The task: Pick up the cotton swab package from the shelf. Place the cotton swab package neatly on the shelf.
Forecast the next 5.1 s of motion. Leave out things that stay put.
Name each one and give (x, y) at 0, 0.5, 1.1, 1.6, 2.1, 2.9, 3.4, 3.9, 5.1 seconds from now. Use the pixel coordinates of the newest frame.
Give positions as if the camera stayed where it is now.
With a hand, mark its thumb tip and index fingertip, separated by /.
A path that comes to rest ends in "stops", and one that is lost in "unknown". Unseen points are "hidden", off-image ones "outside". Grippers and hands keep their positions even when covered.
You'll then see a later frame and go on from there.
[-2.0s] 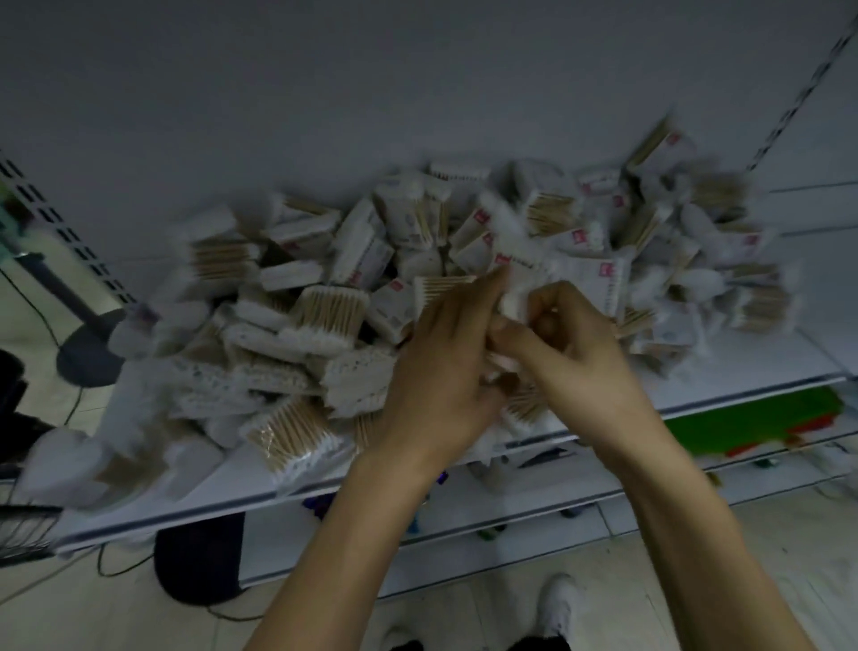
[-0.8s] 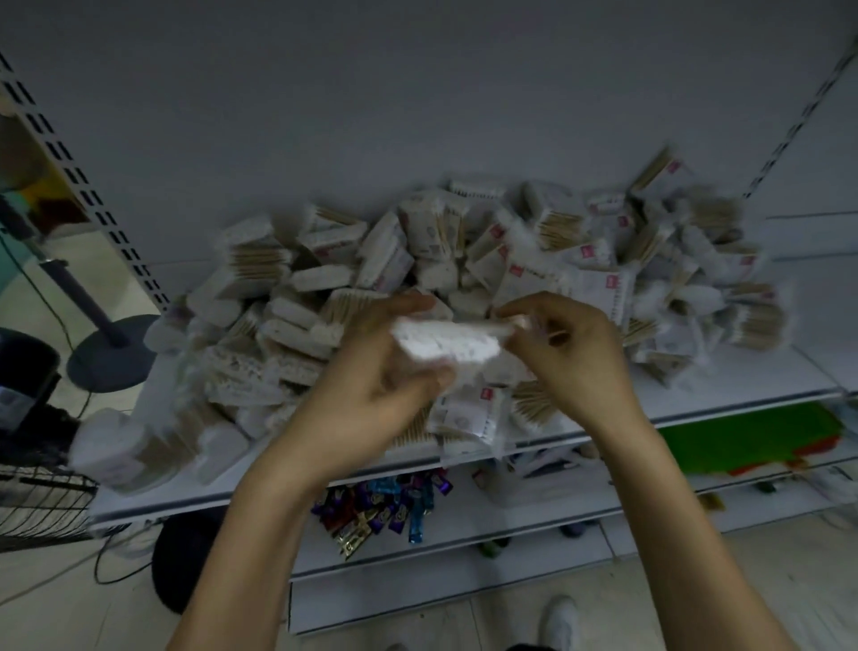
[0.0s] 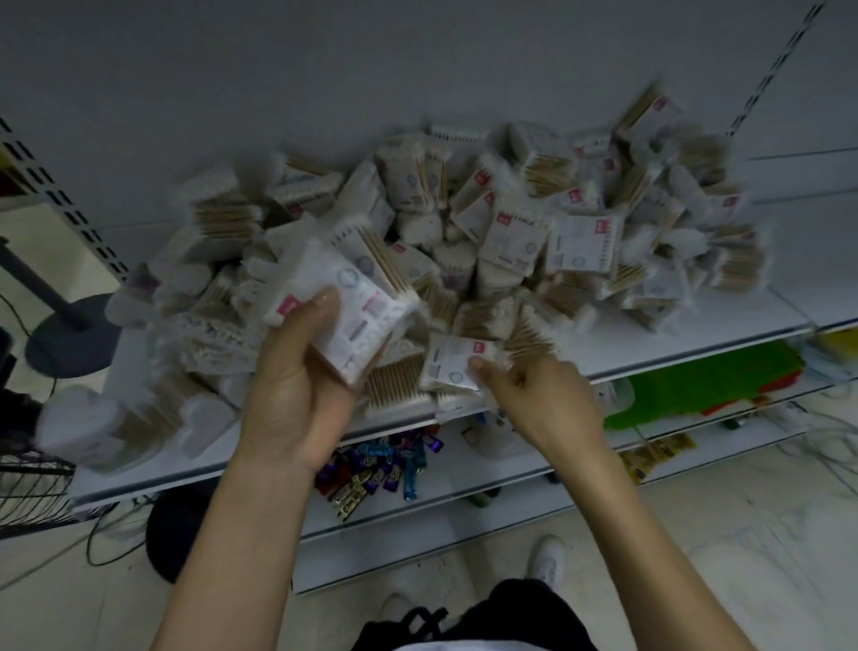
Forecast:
cotton swab package: (335, 311) (331, 311) (358, 311) (273, 324) (363, 332) (306, 322) (762, 397) outside outside
cotton swab package: (375, 268) (369, 266) (397, 280) (308, 293) (397, 289) (342, 281) (806, 367) outside outside
cotton swab package: (460, 365) (487, 333) (431, 269) (351, 282) (433, 285) (374, 270) outside outside outside
cotton swab package: (513, 239) (513, 239) (516, 218) (503, 217) (461, 260) (405, 250) (832, 339) outside outside
cotton swab package: (476, 208) (476, 208) (476, 208) (476, 208) (476, 208) (487, 208) (729, 271) outside outside
left hand: (359, 319)/(349, 268) (319, 281)/(355, 249) (353, 264)/(400, 235) (235, 265)/(314, 233) (351, 288)/(413, 245) (290, 287)/(360, 246) unknown
right hand: (474, 356)/(526, 407) (494, 310)/(516, 307) (487, 204)/(488, 217) (498, 240)/(515, 212) (449, 223)/(447, 225) (474, 218)/(487, 196) (769, 178)/(739, 218) outside outside

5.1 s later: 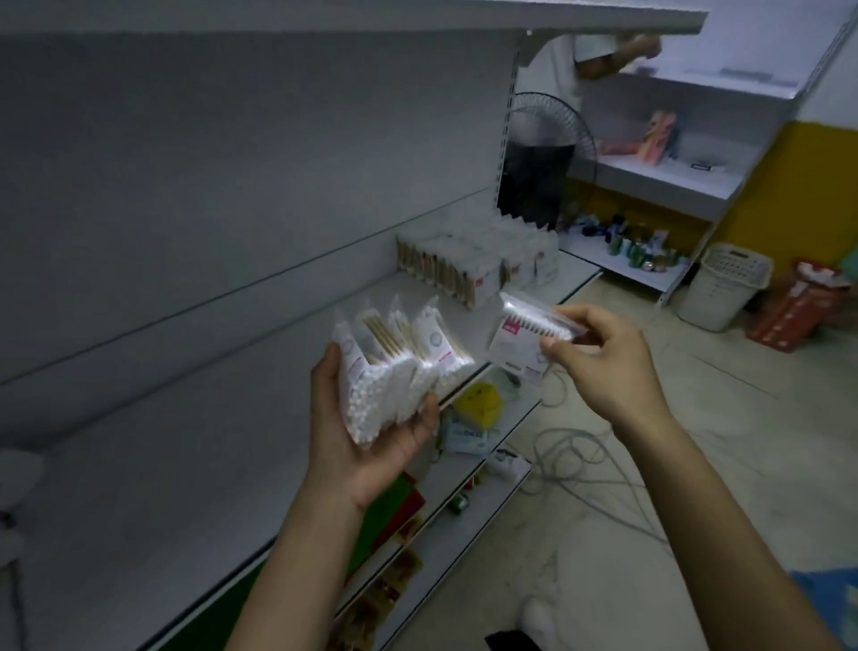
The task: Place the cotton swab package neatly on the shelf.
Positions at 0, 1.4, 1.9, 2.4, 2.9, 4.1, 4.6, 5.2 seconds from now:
cotton swab package: (362, 383) (498, 304) (437, 297) (391, 324) (392, 326) (395, 331) (401, 326) (419, 313)
cotton swab package: (390, 365) (502, 285) (447, 289) (397, 309) (399, 307) (405, 305) (412, 317) (421, 298)
cotton swab package: (416, 360) (488, 290) (432, 301) (392, 313) (396, 310) (405, 304) (389, 283) (390, 266)
cotton swab package: (444, 346) (497, 271) (435, 296) (398, 308) (403, 304) (385, 268) (384, 263) (382, 258)
cotton swab package: (530, 338) (521, 222) (453, 198) (371, 244) (381, 264) hidden hidden (378, 250)
left hand: (356, 361)/(410, 355) (511, 270)/(500, 262) (453, 264)/(427, 266) (399, 292)/(391, 292) (401, 290)/(401, 293) (399, 301)/(388, 303) (416, 298)/(388, 304) (428, 312)/(419, 303)
right hand: (545, 336)/(544, 315) (523, 197)/(514, 205) (475, 181)/(471, 168) (388, 232)/(380, 224) (394, 241)/(382, 233) (390, 244)/(373, 230) (403, 257)/(390, 246) (432, 293)/(411, 282)

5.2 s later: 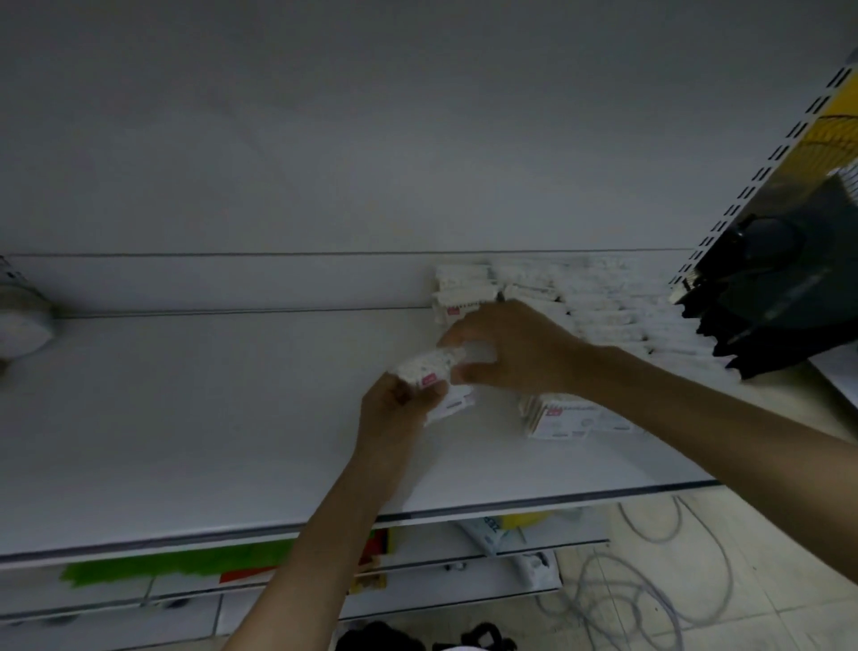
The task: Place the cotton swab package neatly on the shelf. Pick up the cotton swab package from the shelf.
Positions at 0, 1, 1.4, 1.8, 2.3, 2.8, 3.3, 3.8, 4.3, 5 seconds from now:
cotton swab package: (436, 383) (474, 330) (478, 332) hidden hidden hidden hidden hidden hidden hidden
cotton swab package: (449, 365) (469, 309) (475, 308) hidden hidden hidden hidden hidden hidden hidden
left hand: (441, 391)/(438, 372) (478, 339)/(445, 292) (473, 332)/(414, 293) (372, 432)/(328, 350) outside unknown
right hand: (446, 375)/(440, 342) (485, 311)/(472, 270) (535, 295)/(535, 244) (387, 368)/(385, 248) outside unknown

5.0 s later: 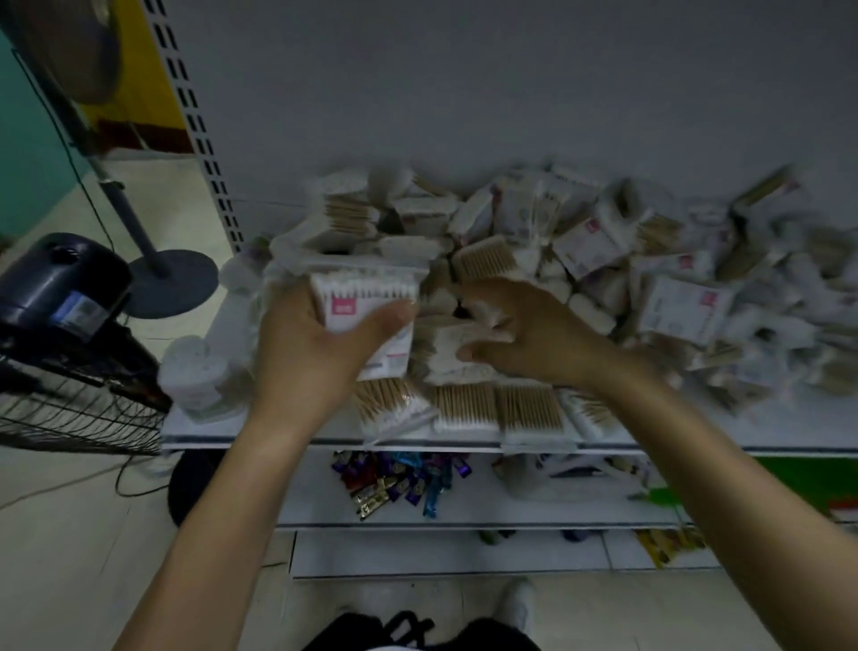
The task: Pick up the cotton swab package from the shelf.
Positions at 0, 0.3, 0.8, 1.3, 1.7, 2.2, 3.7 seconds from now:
cotton swab package: (367, 319) (365, 336) (370, 340) (312, 360) (404, 407) (232, 352) (249, 401)
cotton swab package: (456, 338) (470, 305) (379, 282) (343, 326) (440, 386) (275, 316) (294, 365)
cotton swab package: hidden hidden (491, 301) (489, 293) (473, 379) (310, 289) (335, 350)
cotton swab package: hidden hidden hidden hidden hidden (446, 242) (372, 343)
left hand: (409, 307)/(395, 287) (396, 331)/(393, 304) (386, 312)/(387, 304) (293, 326)/(346, 298) (431, 432)/(446, 380) (232, 351)/(290, 277) (241, 372)/(318, 316)
right hand: (456, 346)/(441, 296) (480, 293)/(484, 278) (474, 291)/(476, 254) (513, 286)/(519, 279) (452, 301)/(453, 347) (419, 248)/(424, 213) (462, 360)/(456, 346)

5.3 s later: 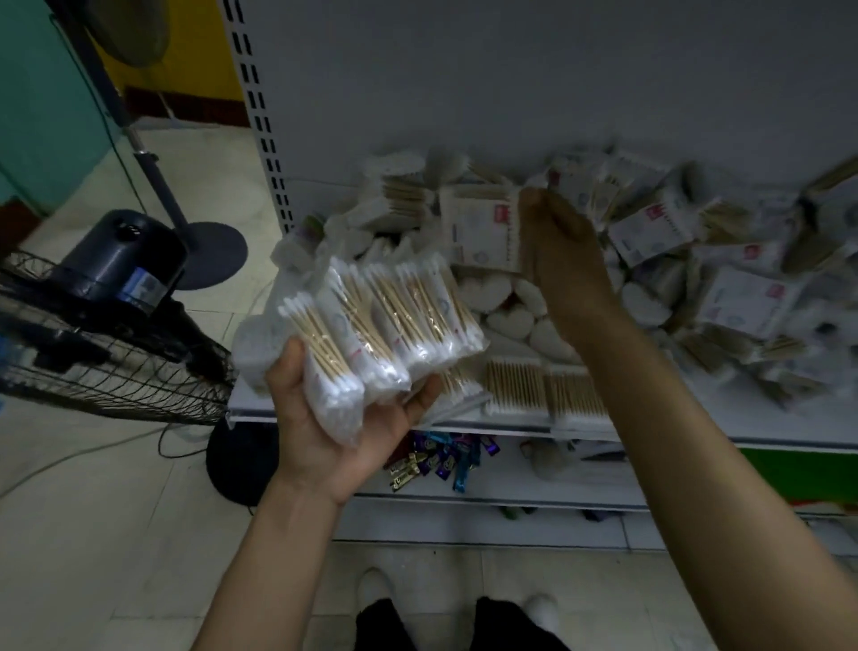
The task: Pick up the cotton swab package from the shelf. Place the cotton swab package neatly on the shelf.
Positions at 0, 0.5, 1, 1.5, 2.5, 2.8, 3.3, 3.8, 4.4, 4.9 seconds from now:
cotton swab package: (322, 369) (828, 524) outside outside outside outside outside outside outside outside
cotton swab package: (365, 336) (799, 468) outside outside outside outside outside outside outside outside
cotton swab package: (402, 322) (750, 433) outside outside outside outside outside outside outside outside
cotton swab package: (429, 314) outside outside outside outside outside outside outside outside outside
cotton swab package: (459, 306) outside outside outside outside outside outside outside outside outside
cotton swab package: (483, 228) outside outside outside outside outside outside outside stops
right hand: (529, 190)/(503, 201) outside outside outside outside outside outside outside outside outside

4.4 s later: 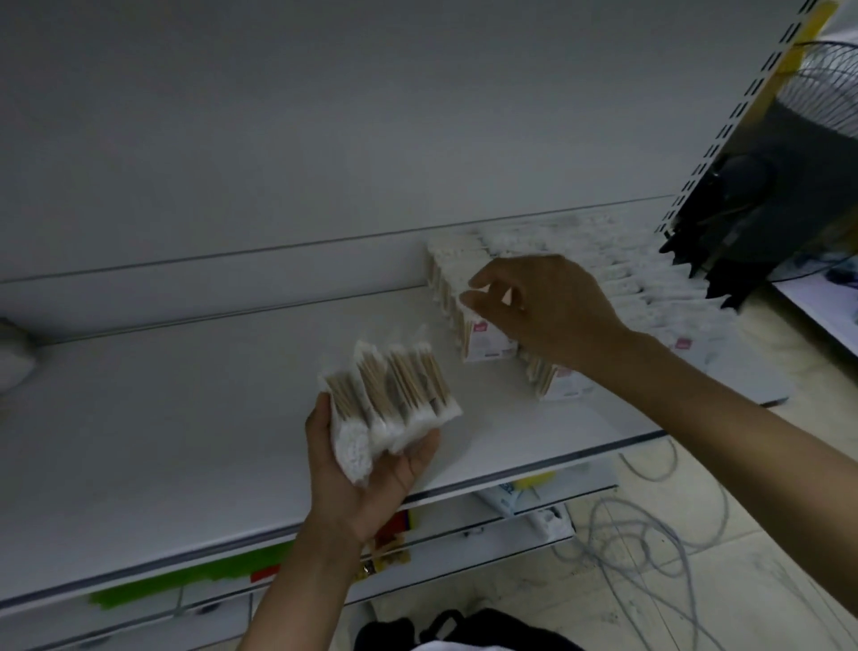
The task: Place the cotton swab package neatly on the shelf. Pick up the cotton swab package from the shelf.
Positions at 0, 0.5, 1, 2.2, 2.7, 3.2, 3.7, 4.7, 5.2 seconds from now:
cotton swab package: (347, 427) (410, 448) (415, 463) (453, 435) (449, 438) (533, 422) (393, 247) (401, 277) (405, 320)
cotton swab package: (379, 399) (416, 416) (425, 417) (487, 407) (512, 387) stops
cotton swab package: (409, 392) (421, 393) (424, 391) (508, 369) (508, 369) (508, 369) (508, 369) hidden hidden
cotton swab package: (434, 383) (482, 307) (499, 351) hidden hidden hidden (497, 344) hidden hidden
cotton swab package: (488, 336) (508, 339) (508, 339) (508, 339) (508, 339) (508, 339) (508, 339) hidden hidden
left hand: (340, 382)/(402, 370) (390, 414)/(408, 370) (399, 419)/(415, 377) (462, 408)/(465, 384) (437, 417)/(443, 399) (537, 418)/(473, 357) (412, 406)/(373, 361) (412, 410)/(373, 362) (262, 496)/(146, 444)
right hand: (461, 290)/(471, 285) (517, 267)/(507, 263) (517, 316)/(519, 296) (506, 366)/(483, 327) (536, 367)/(535, 369) (516, 398)/(496, 376) (391, 228)/(391, 215) (403, 292)/(387, 244) (278, 503)/(292, 375)

